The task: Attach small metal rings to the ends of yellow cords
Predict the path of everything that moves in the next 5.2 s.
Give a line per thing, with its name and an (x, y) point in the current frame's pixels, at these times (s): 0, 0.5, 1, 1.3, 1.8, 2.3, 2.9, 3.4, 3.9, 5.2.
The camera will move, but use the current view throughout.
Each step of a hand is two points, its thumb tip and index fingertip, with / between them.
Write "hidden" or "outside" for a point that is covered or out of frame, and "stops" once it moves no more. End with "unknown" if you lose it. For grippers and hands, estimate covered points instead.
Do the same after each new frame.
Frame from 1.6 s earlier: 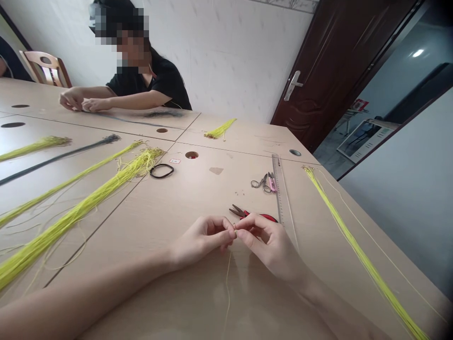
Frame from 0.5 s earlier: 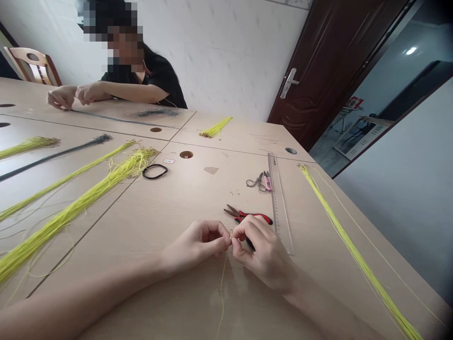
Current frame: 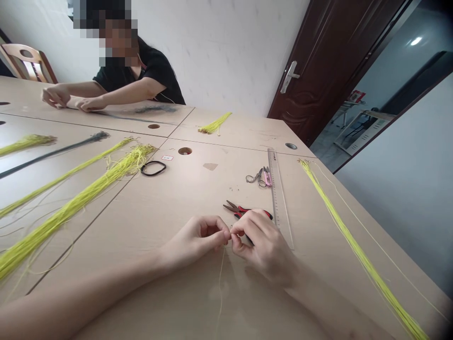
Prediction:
yellow cord with metal ring: (221, 274) (222, 269) (222, 269) (222, 272) (221, 273) (221, 273) (221, 268) (222, 279) (223, 301) (225, 312)
clear plastic ruler: (280, 195) (280, 195) (280, 195) (280, 195) (280, 195) (280, 195) (281, 196) (298, 225) (358, 325) (301, 314)
left hand: (233, 233)/(229, 246) (232, 229)/(229, 241) (233, 230)/(227, 242) (233, 230)/(229, 243) (232, 232)/(230, 242) (233, 234)/(230, 245) (232, 228)/(225, 240) (234, 228)/(228, 241) (235, 240)/(229, 254) (237, 278)/(229, 293)
right hand: (236, 231)/(237, 241) (237, 231)/(238, 238) (234, 232)/(232, 233) (234, 229)/(233, 236) (236, 231)/(237, 239) (238, 233)/(238, 243) (286, 233)/(281, 227) unknown

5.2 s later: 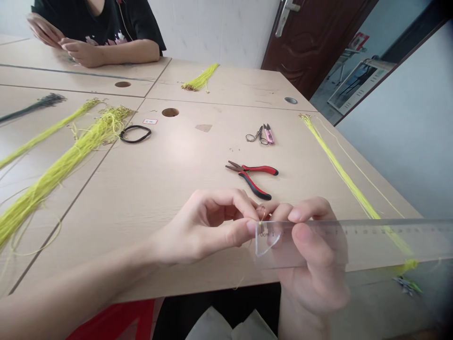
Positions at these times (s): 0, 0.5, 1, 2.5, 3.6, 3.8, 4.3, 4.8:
yellow cord with metal ring: (252, 257) (253, 254) (251, 255) (249, 286) (270, 252) stops
clear plastic ruler: (357, 243) (360, 240) (365, 238) (293, 178) stops
left hand: (259, 224)/(254, 239) (260, 223)/(253, 238) (257, 219)/(250, 232) (259, 248)/(255, 255) (262, 250)/(262, 267) (261, 250)/(259, 265) (259, 251)/(256, 267) (259, 252)/(253, 268)
right hand: (299, 223)/(300, 224) (299, 226)/(304, 228) (297, 223)/(298, 227) (268, 238)/(268, 249) (271, 250)/(282, 273) (272, 250)/(280, 270) (272, 251)/(280, 273) (272, 252)/(282, 276)

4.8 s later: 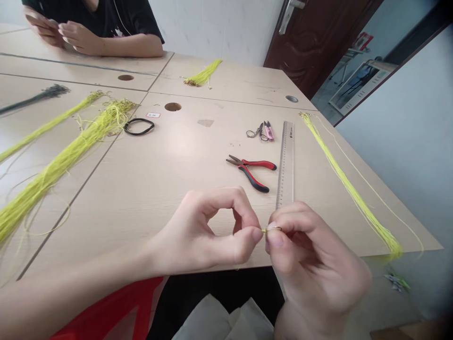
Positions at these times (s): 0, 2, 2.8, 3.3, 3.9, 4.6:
yellow cord with metal ring: (263, 231) (340, 184) (341, 161) hidden hidden hidden
right hand: (268, 231)/(275, 248) (338, 102)/(340, 103) (317, 103)/(319, 98) (264, 141)/(263, 141) (254, 142)/(255, 138) (252, 142)/(254, 138)

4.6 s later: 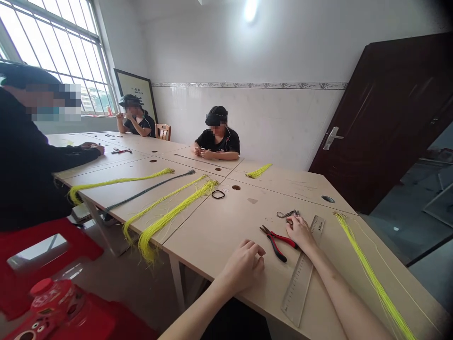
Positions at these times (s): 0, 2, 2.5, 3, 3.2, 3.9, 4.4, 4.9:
yellow cord with metal ring: hidden hidden (235, 149) (241, 204) (262, 218) (267, 205) stops
right hand: (285, 222)/(288, 219) (234, 173)/(237, 174) (259, 73)/(259, 79) (281, 160)/(283, 168) (281, 180)/(281, 188) (281, 180)/(281, 186) (279, 189)/(280, 192) (280, 189)/(280, 194)

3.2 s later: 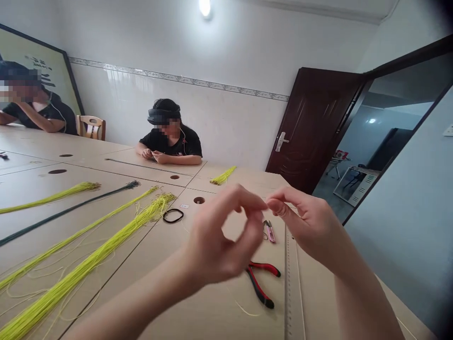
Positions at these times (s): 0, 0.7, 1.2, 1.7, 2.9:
yellow cord with metal ring: (246, 283) (257, 270) (256, 274) (253, 278) (243, 291)
left hand: (258, 217)/(271, 222) (275, 228)/(272, 243) (274, 231)/(265, 249) (273, 230)/(265, 250) (254, 201)/(256, 218)
right hand: (268, 204)/(266, 214) (274, 211)/(275, 221) (272, 228)/(275, 234) (276, 229)/(278, 240) (287, 266)/(295, 271)

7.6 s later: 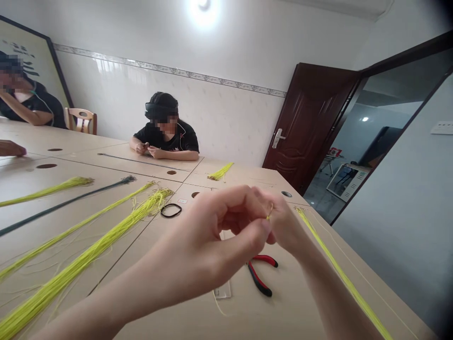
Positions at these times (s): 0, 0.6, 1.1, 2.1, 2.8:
yellow cord with metal ring: (221, 308) (252, 286) (281, 225) (286, 232) (284, 235)
left hand: (268, 221)/(269, 239) (268, 213)/(270, 232) (263, 225)/(277, 238) (266, 227)/(276, 240) (268, 235)/(276, 244)
right hand: (262, 187)/(251, 215) (278, 215)/(279, 226) (301, 216)/(292, 246) (293, 224)/(298, 257) (293, 226)/(296, 259)

